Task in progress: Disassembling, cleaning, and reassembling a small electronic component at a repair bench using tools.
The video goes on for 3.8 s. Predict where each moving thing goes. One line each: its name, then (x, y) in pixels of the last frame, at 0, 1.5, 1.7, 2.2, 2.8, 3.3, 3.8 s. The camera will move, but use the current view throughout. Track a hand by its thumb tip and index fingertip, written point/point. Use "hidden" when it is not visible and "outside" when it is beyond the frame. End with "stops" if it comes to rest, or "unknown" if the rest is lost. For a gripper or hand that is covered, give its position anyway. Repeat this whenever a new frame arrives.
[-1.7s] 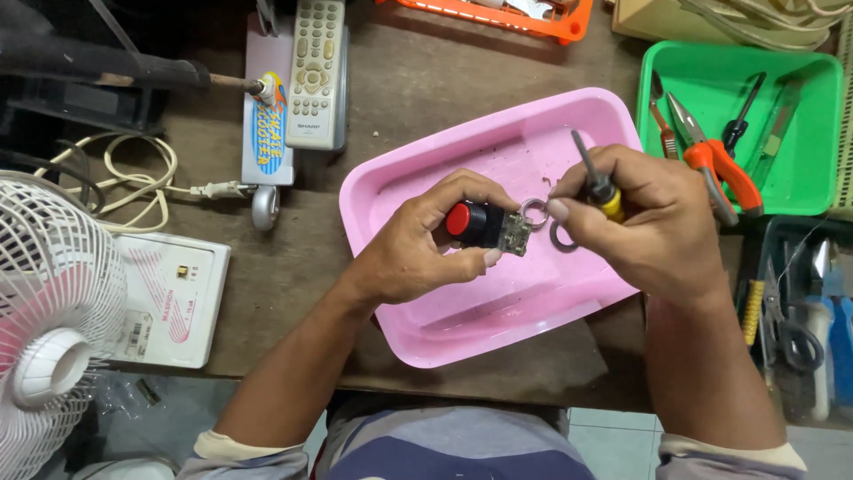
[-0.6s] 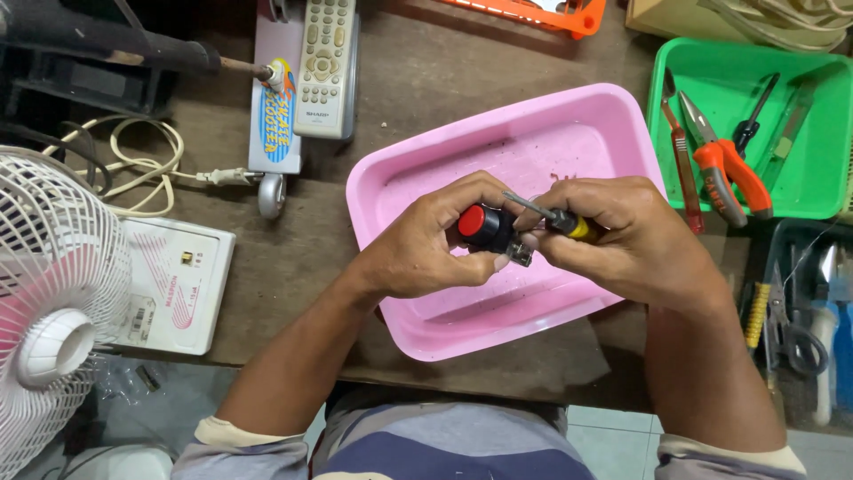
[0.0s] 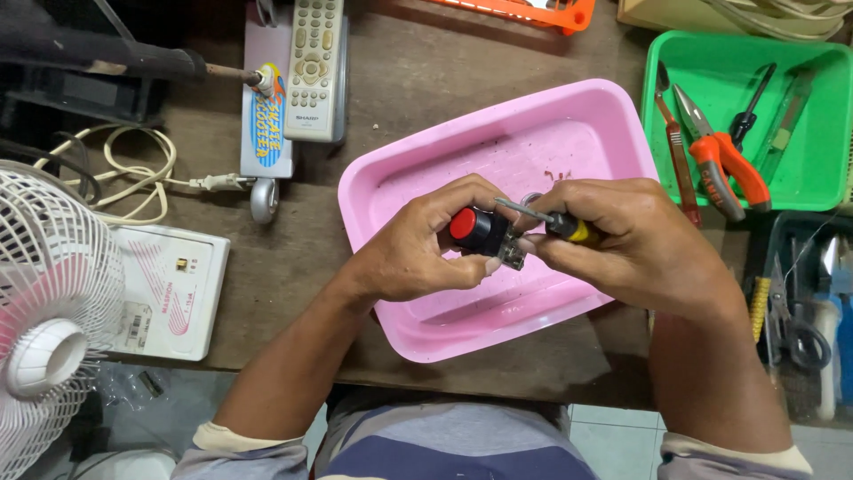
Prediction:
red and black push-button switch: (485, 235) (463, 211) (459, 204) (442, 182) (466, 199) stops
yellow-handled screwdriver: (560, 224) (586, 240) (570, 241) (571, 235) (583, 241) stops
left hand: (486, 262)/(518, 220) (451, 223)/(474, 178) (447, 211)/(472, 172) (443, 193)/(475, 140) (483, 236)/(496, 159) (485, 240)/(498, 164) (487, 246)/(501, 171)
right hand: (526, 248)/(524, 225) (591, 273)/(565, 217) (574, 271)/(548, 220) (575, 273)/(582, 205) (588, 269)/(590, 230) (585, 262)/(587, 232) (585, 261)/(581, 232)

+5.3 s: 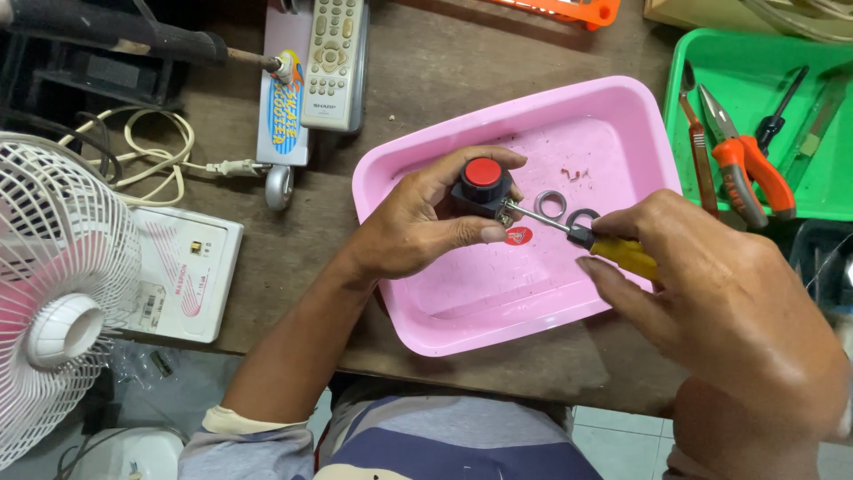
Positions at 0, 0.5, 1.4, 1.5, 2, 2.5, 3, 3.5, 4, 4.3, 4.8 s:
red and black push-button switch: (482, 188) (486, 189) (473, 180) (471, 179) (456, 178) (457, 181) (454, 174) (456, 177) (454, 174) (449, 174) (462, 183)
yellow-handled screwdriver: (586, 239) (589, 238) (560, 223) (556, 222) (521, 228) (520, 227) (508, 219) (520, 226) (515, 217) (497, 211) (523, 230)
left hand: (503, 232)/(517, 164) (508, 234)/(520, 167) (481, 184)/(502, 154) (478, 180)/(498, 154) (443, 143)/(469, 161) (449, 144)/(469, 161) (444, 140)/(468, 157) (445, 141)/(467, 156) (448, 141)/(461, 158) (437, 133)/(461, 151) (454, 143)/(475, 161)
right hand: (591, 264)/(604, 232) (581, 266)/(612, 223) (564, 245)/(566, 213) (561, 238)/(560, 216) (518, 249)/(518, 216) (517, 242)/(517, 213) (510, 242)/(507, 210) (511, 245)/(512, 218) (513, 226)/(510, 218) (529, 220)/(503, 201) (514, 245)/(519, 218)

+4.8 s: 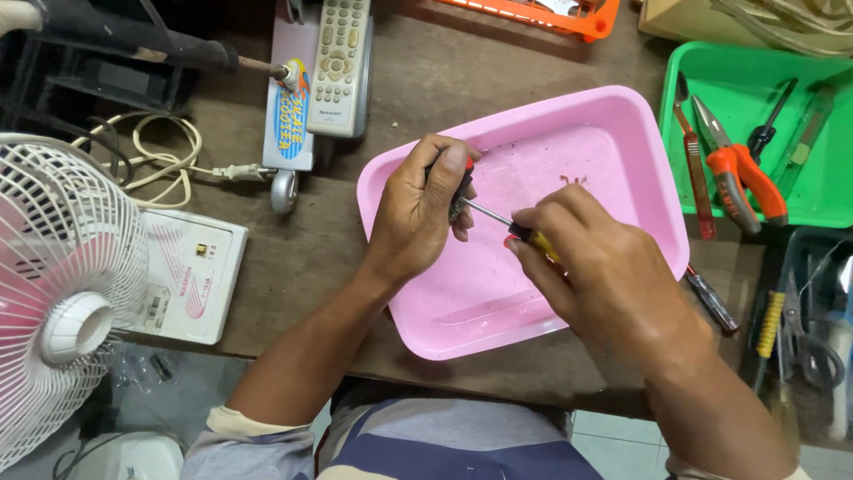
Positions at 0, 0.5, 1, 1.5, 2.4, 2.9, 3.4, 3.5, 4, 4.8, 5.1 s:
red and black push-button switch: (462, 187) (457, 181) (479, 210) (494, 211) (493, 209) (483, 188) (478, 188) (482, 190) (482, 194) (450, 189) (438, 185)
yellow-handled screwdriver: (522, 232) (549, 215) (526, 223) (567, 211) (572, 216) (570, 199) (595, 260) (585, 262) (580, 262) (511, 249) (503, 248)
left hand: (455, 148)/(476, 166) (447, 139)/(471, 158) (459, 166)/(508, 182) (493, 220)/(517, 172) (511, 249)/(514, 180) (491, 212)/(497, 134) (474, 198)/(495, 134) (479, 203)/(500, 136) (483, 209)/(503, 141) (447, 158)/(462, 158) (436, 151)/(450, 150)
right hand: (514, 246)/(518, 221) (542, 233)/(535, 197) (499, 244)/(513, 226) (530, 226)/(537, 209) (529, 249)/(540, 223) (553, 226)/(558, 177) (601, 287)/(595, 246) (593, 291)/(588, 249) (592, 292)/(583, 248) (519, 276)/(515, 245) (503, 268)/(499, 240)

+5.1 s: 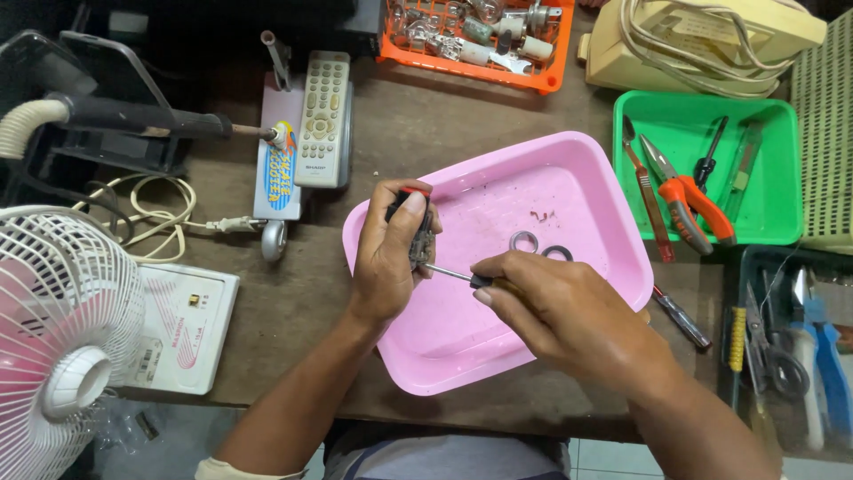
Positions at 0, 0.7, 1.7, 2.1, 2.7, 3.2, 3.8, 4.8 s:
red and black push-button switch: (418, 227) (419, 226) (449, 246) (453, 247) (471, 241) (450, 213) (447, 222) (449, 226)
yellow-handled screwdriver: (481, 281) (480, 283) (494, 252) (493, 250) (509, 248) (548, 223) (561, 245) (552, 248)
left hand: (414, 198)/(428, 195) (415, 197)/(428, 194) (434, 209)/(472, 210) (444, 211)/(473, 204) (467, 244)/(482, 205) (454, 236)/(454, 197) (453, 243)/(456, 202) (449, 245)/(448, 201)
right hand: (482, 300)/(477, 274) (470, 306)/(465, 270) (481, 268)/(478, 243) (491, 266)/(481, 253) (513, 257)/(499, 246) (540, 249)/(545, 216) (564, 268)/(561, 236) (557, 273)/(548, 240)

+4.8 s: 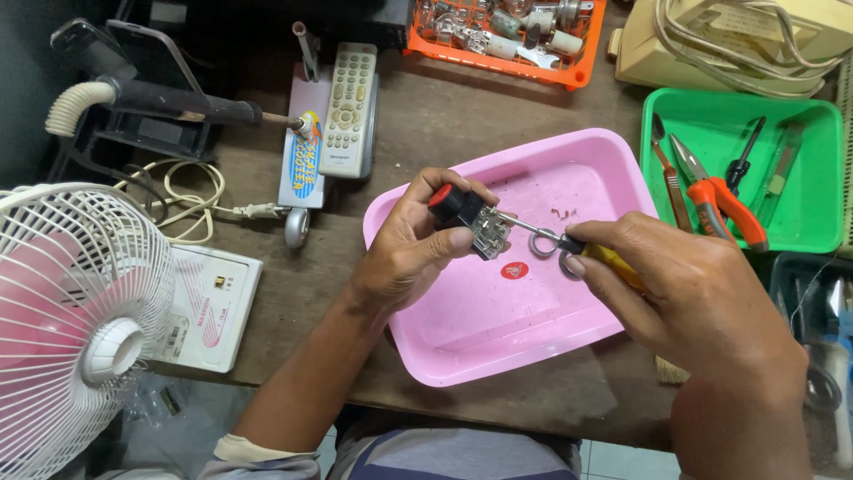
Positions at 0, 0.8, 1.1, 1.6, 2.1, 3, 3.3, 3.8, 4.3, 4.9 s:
red and black push-button switch: (469, 219) (463, 218) (460, 210) (451, 198) (453, 200) (449, 195) (458, 198) (465, 208) (482, 218) (516, 257)
yellow-handled screwdriver: (573, 244) (558, 245) (550, 240) (565, 247) (553, 248) (542, 234) (564, 230) (490, 282) (518, 292) (518, 292)
silver metal ring nut: (542, 243) (542, 243) (542, 243) (542, 243) (542, 243) (542, 243) (542, 243) (542, 243) (542, 243) (560, 239)
left hand: (469, 237)/(469, 193) (467, 238)/(463, 194) (461, 226)/(457, 185) (447, 209)/(443, 176) (450, 210)/(447, 176) (450, 205)/(444, 174) (462, 210)/(455, 174) (472, 215)/(469, 173) (487, 245)/(488, 191) (509, 277)/(531, 234)
right hand: (577, 270)/(570, 236) (555, 268)/(559, 240) (544, 258)/(548, 242) (558, 267)/(563, 238) (546, 269)/(555, 240) (539, 252)/(541, 223) (561, 249)/(557, 219) (493, 292)/(494, 276) (548, 260)/(555, 230) (563, 260)/(558, 220)

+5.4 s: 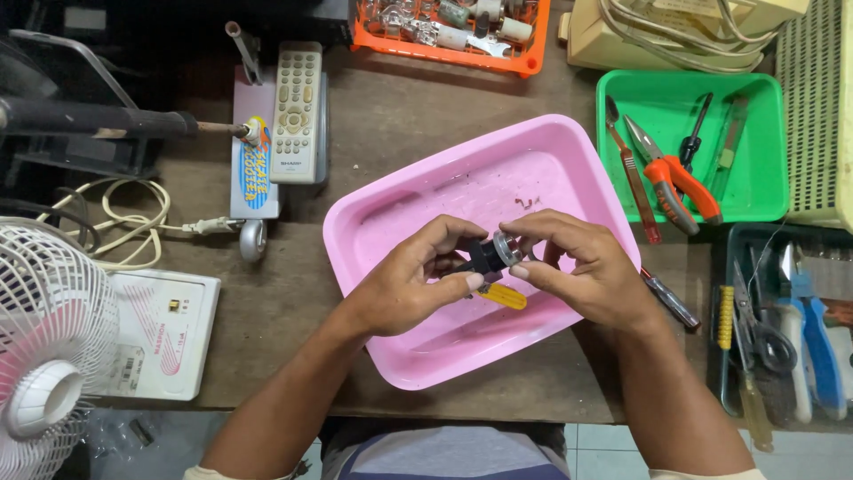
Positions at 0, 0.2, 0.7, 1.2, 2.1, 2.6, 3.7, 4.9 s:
red and black push-button switch: (482, 259) (482, 260) (473, 247) (468, 249) (451, 283) (453, 262) (444, 276) hidden
silver metal ring nut: (505, 249) (504, 251) (536, 206) (522, 216) stops
black rubber washer ring: (540, 250) (540, 250) (540, 250) (541, 250) (493, 283) (485, 278) (504, 242) (488, 271)
left hand: (476, 281)/(489, 233) (475, 282)/(487, 237) (467, 265)/(475, 222) (469, 273)/(471, 215) (485, 275)/(494, 259) (472, 256)/(476, 255) (451, 232)/(474, 237) (481, 274)/(484, 268)
right hand: (515, 269)/(502, 231) (515, 269)/(503, 232) (536, 222)/(537, 190) (539, 265)/(549, 239) (516, 286)/(490, 266) (498, 268)/(480, 262) (523, 231)/(517, 224) (502, 267)/(507, 275)

